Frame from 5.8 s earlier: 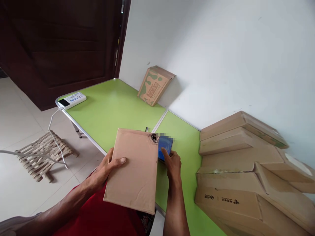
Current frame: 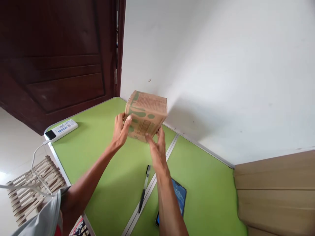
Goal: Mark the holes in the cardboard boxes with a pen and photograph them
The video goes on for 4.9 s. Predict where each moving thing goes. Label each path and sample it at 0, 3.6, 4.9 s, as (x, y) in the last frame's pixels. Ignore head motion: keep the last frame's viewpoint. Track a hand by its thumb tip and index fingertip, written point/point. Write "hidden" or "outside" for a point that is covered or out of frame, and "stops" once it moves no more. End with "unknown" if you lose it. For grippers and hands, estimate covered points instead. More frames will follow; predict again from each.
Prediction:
green-printed coconut cardboard box: (146, 116) outside outside
right hand: (146, 131)/(158, 123) outside unknown

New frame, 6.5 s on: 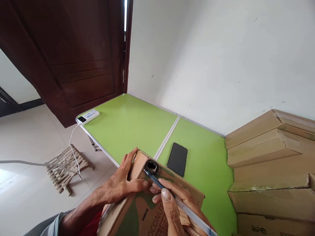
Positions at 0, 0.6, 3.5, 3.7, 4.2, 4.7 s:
green-printed coconut cardboard box: hidden (147, 206) (128, 205) (144, 209) (144, 212) (142, 210)
black and clear pen: (178, 202) (205, 204) (153, 144) stops
smartphone in clear case: (177, 159) (177, 159) hidden hidden hidden (199, 213)
right hand: (166, 188)/(160, 181) (187, 183)/(180, 180) unknown

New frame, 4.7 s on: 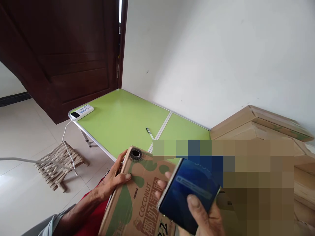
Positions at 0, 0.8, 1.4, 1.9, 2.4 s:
green-printed coconut cardboard box: (140, 197) (139, 192) (137, 188) (109, 147) (143, 103)
smartphone in clear case: (190, 193) (181, 169) (180, 167) (184, 163) (184, 163)
left hand: (130, 173)/(129, 150) (124, 164)/(123, 148) (122, 160)/(122, 146) unknown
right hand: (190, 190)/(179, 178) (182, 164)/(183, 170) (185, 168)/(192, 173) (125, 163)/(137, 138) (142, 115)/(151, 112)

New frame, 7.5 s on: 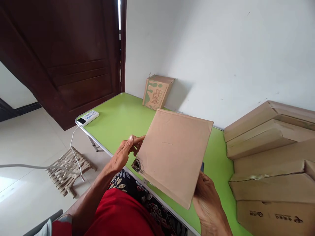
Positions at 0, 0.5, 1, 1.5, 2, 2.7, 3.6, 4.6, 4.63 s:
plain brown cardboard box with corner hole: (175, 155) (184, 168) (148, 190) (137, 199) (133, 204) (130, 206) (129, 201) (129, 205) (128, 205)
black and clear pen: hidden hidden (156, 141) (156, 141) (156, 141) (156, 141) (171, 168) (142, 180) (143, 180)
left hand: (132, 135)/(149, 140) (144, 151)/(136, 126) (129, 160)/(146, 144) (136, 163)/(143, 157) (154, 170)/(145, 165) (148, 168)/(147, 168) (146, 182)/(146, 160) stops
right hand: (188, 165)/(184, 173) (194, 183)/(168, 160) (214, 183)/(175, 164) (157, 163)/(155, 155) (158, 171)/(157, 159) (157, 167)/(152, 159) (173, 164)/(172, 167) (163, 177)/(161, 181) (165, 178)/(163, 182)

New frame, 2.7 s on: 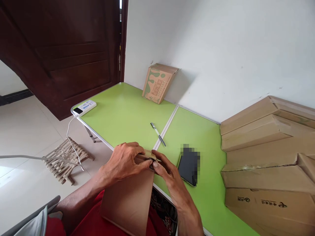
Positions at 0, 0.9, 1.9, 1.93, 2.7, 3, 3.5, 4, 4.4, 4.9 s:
plain brown cardboard box with corner hole: (130, 195) (129, 190) (128, 194) (128, 194) (128, 190) (127, 193) (128, 192) (128, 193) (121, 193) (122, 193)
black and clear pen: (158, 134) (182, 161) hidden hidden (164, 140) (167, 147) stops
smartphone in clear case: (188, 167) (188, 167) (188, 167) (188, 167) (188, 167) (188, 167) (191, 167) (193, 185) (158, 184) (159, 185)
left hand: (148, 159)/(147, 159) (146, 173)/(146, 151) (146, 173)/(145, 152) (146, 173)/(145, 152) (146, 172)/(144, 152) (147, 172)/(146, 153) (146, 172)/(146, 153) (146, 171)/(145, 152) (143, 165)/(144, 154) (145, 168)/(145, 152)
right hand: (157, 158)/(152, 150) (175, 156)/(173, 158) (164, 169)/(161, 172) (166, 169)/(163, 173) (163, 147)/(164, 149) (175, 160)/(194, 169) (184, 168)/(187, 170) (179, 198)/(170, 186) (152, 204)/(144, 187) (156, 203)/(148, 189)

